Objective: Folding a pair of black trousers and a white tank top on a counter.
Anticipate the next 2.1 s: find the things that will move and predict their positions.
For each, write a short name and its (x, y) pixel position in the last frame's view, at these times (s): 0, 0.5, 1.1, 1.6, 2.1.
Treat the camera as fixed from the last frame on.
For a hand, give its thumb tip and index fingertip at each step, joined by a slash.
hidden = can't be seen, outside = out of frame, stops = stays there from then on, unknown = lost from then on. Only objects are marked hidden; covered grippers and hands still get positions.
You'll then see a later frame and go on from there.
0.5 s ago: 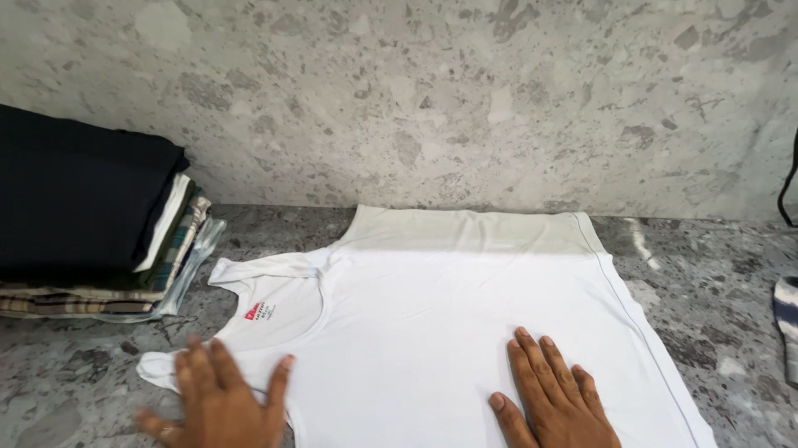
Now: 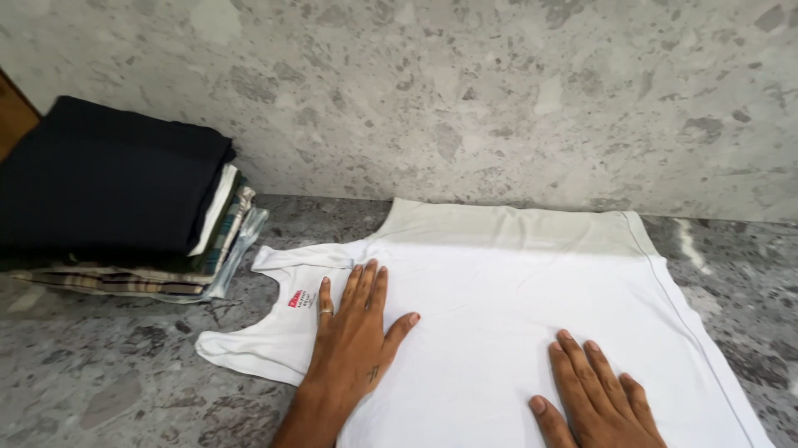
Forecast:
left hand: (415, 317)/(377, 271) (282, 283)/(249, 262) (401, 262)/(378, 236) (416, 241)/(391, 214) (483, 249)/(447, 216)
right hand: (543, 397)/(555, 340) (540, 397)/(552, 342) (580, 285)/(592, 259) (574, 270)/(595, 243) (534, 243)/(548, 216)

